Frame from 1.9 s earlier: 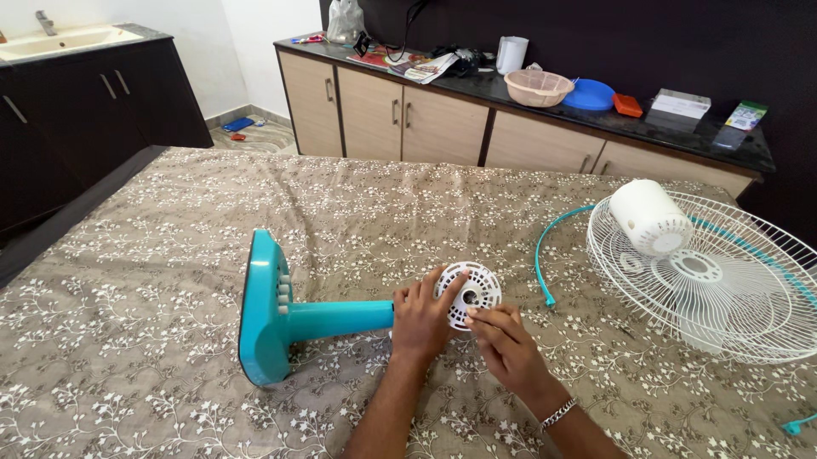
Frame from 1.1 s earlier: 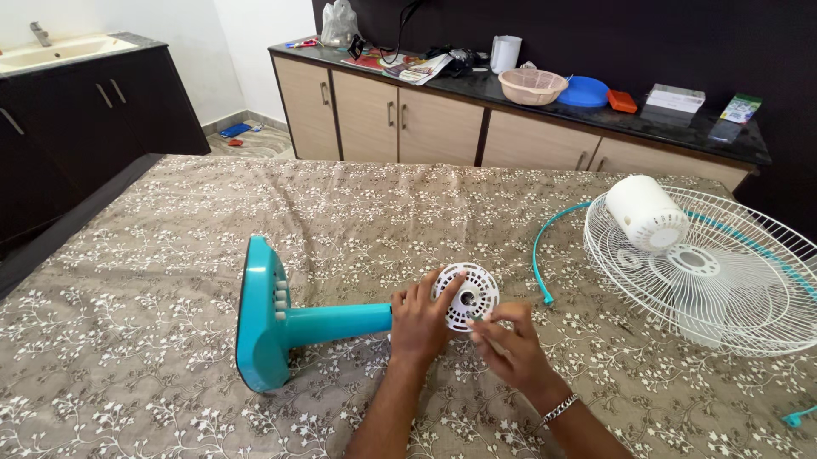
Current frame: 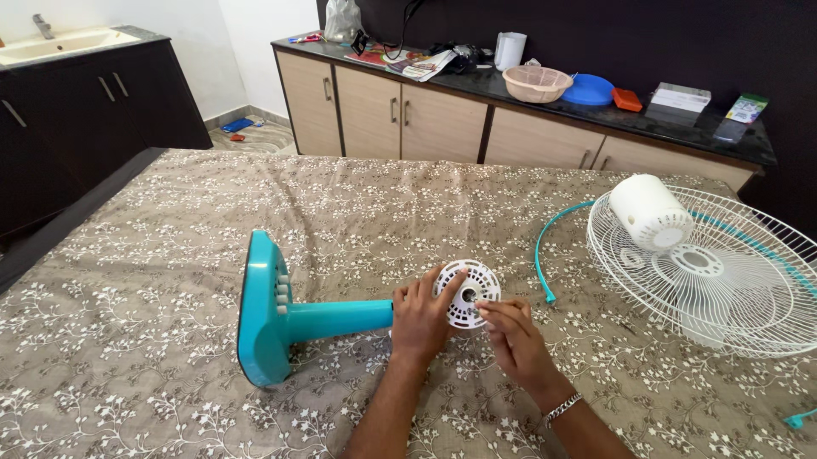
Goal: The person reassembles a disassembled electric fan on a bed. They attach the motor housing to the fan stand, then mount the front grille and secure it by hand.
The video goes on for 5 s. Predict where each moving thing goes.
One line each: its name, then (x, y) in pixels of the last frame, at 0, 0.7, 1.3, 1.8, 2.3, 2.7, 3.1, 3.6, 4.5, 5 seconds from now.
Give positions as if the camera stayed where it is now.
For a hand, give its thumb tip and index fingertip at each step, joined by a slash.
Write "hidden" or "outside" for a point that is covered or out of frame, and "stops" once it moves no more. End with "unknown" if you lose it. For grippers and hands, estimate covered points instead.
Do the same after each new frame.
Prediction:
green-handled screwdriver: (484, 315) (480, 316) (482, 313) (482, 315) (482, 315) (491, 313) (576, 288) (641, 331) (557, 325) (539, 323)
left hand: (459, 315)/(461, 270) (456, 317)/(460, 272) (451, 309)/(463, 269) (456, 313)/(462, 270) (458, 314)/(464, 270) (454, 317)/(460, 270) (459, 310)/(424, 262) (458, 315)/(431, 264) (470, 316)/(443, 268) (456, 312)/(439, 271)
right hand: (486, 329)/(480, 313) (478, 332)/(470, 320) (483, 332)/(481, 312) (475, 330)/(474, 317) (477, 330)/(477, 321) (482, 321)/(494, 304) (559, 283)/(559, 275) (611, 341)/(626, 345) (542, 334)/(548, 334) (532, 326)/(533, 317)

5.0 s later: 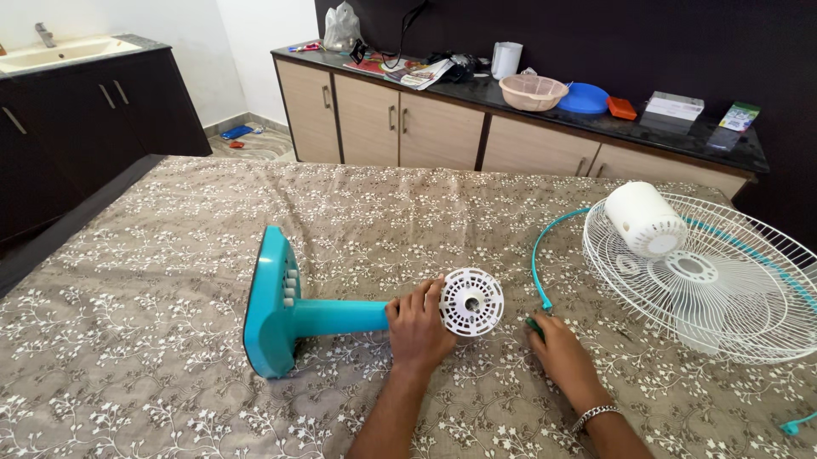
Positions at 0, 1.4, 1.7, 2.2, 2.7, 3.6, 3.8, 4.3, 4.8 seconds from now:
green-handled screwdriver: (537, 330) hidden hidden (527, 360) (527, 360) (527, 360) (527, 360) (527, 360) (532, 298)
right hand: (531, 333)/(531, 325) (468, 317)/(470, 306) (456, 316)/(459, 307) (458, 317)/(461, 311) (457, 320)/(462, 314) (458, 319)/(462, 312) (456, 320)/(461, 312) (506, 344)/(517, 332) (539, 298)/(530, 295)

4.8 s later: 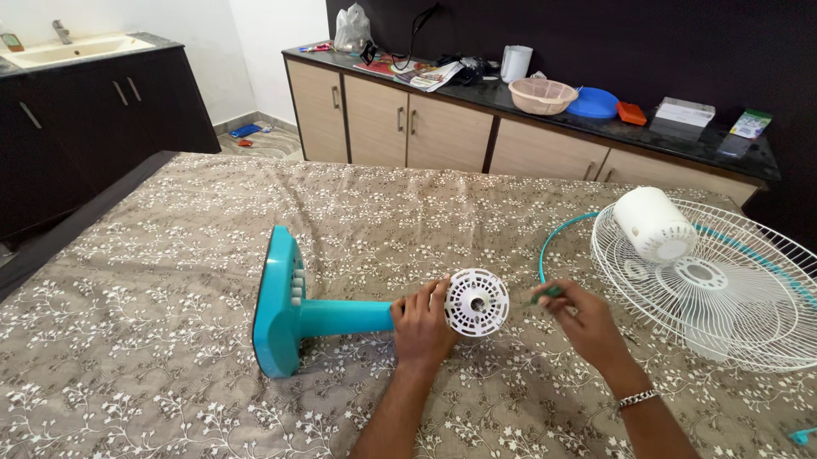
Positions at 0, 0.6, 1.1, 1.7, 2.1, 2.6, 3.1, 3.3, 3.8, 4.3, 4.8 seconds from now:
green-handled screwdriver: (539, 297) (475, 305) (475, 306) (475, 306) (475, 306) (470, 308) (475, 310) (475, 303) (479, 311) (477, 308) (472, 306)
right hand: (546, 299)/(536, 295) (480, 309)/(488, 299) (480, 312)/(489, 299) (476, 311)/(484, 297) (477, 311)/(486, 297) (466, 326)/(465, 310) (476, 325)/(466, 319) (481, 316)/(482, 293) (482, 319)/(485, 306) (481, 317)/(481, 299) (479, 314)/(479, 294)

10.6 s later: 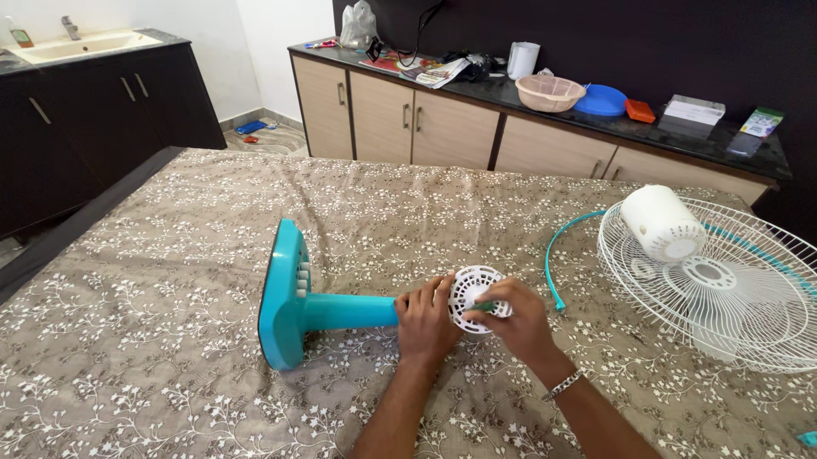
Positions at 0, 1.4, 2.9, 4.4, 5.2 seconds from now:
teal fan stand with motor and white perforated plate: (349, 311) (357, 295) (361, 281) stops
green-handled screwdriver: (479, 306) (579, 343) stops
left hand: (457, 309)/(449, 272) (454, 333)/(459, 286) (387, 283)/(325, 284) (424, 287)/(419, 295) (426, 286)/(438, 292)
right hand: (471, 319)/(483, 302) (497, 331)/(504, 309) (489, 341)/(498, 333) (517, 318)/(518, 321) (630, 248)/(684, 205)

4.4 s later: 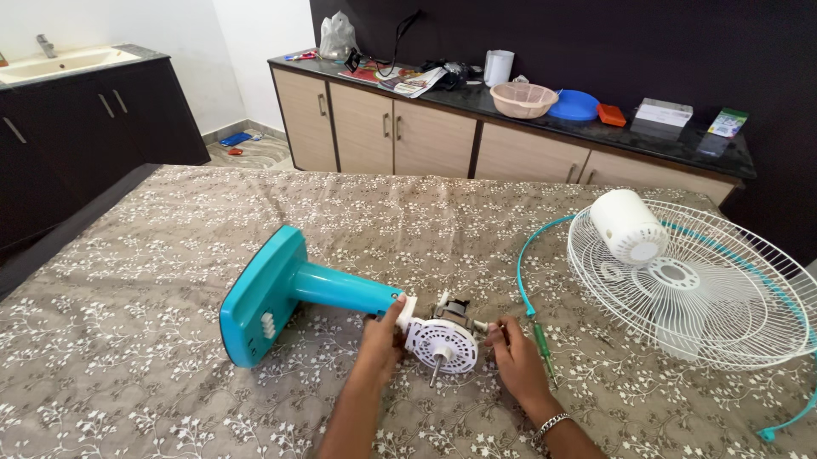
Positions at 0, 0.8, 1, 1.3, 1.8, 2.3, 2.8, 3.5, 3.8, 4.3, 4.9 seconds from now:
teal fan stand with motor and white perforated plate: (337, 289) (333, 292) (331, 291) (327, 290) (320, 288) (311, 292) (308, 294) (308, 295) (309, 296) (315, 293) (317, 295)
white cylindrical motor housing: (628, 228) (623, 221) (622, 224) (627, 227) (583, 256) (534, 355) (535, 356) (547, 328) (513, 325) (479, 312) (461, 313)
left hand: (400, 300)/(396, 309) (402, 299)/(415, 304) (398, 301)/(401, 300) (396, 299)/(402, 298) (389, 296)/(399, 296) (382, 301)/(396, 303) (380, 304)/(386, 302) (381, 306)/(390, 302) (382, 305)/(393, 303) (388, 308)/(394, 306) (388, 303)/(389, 302)
right hand: (492, 328)/(494, 331) (602, 253)/(651, 209) (605, 270)/(628, 213) (614, 263)/(657, 226) (596, 300)/(617, 237) (565, 373)/(565, 321) (562, 342)/(580, 319) (573, 325)/(583, 300) (542, 315)/(551, 299) (504, 306)/(516, 288) (485, 302)/(494, 286)

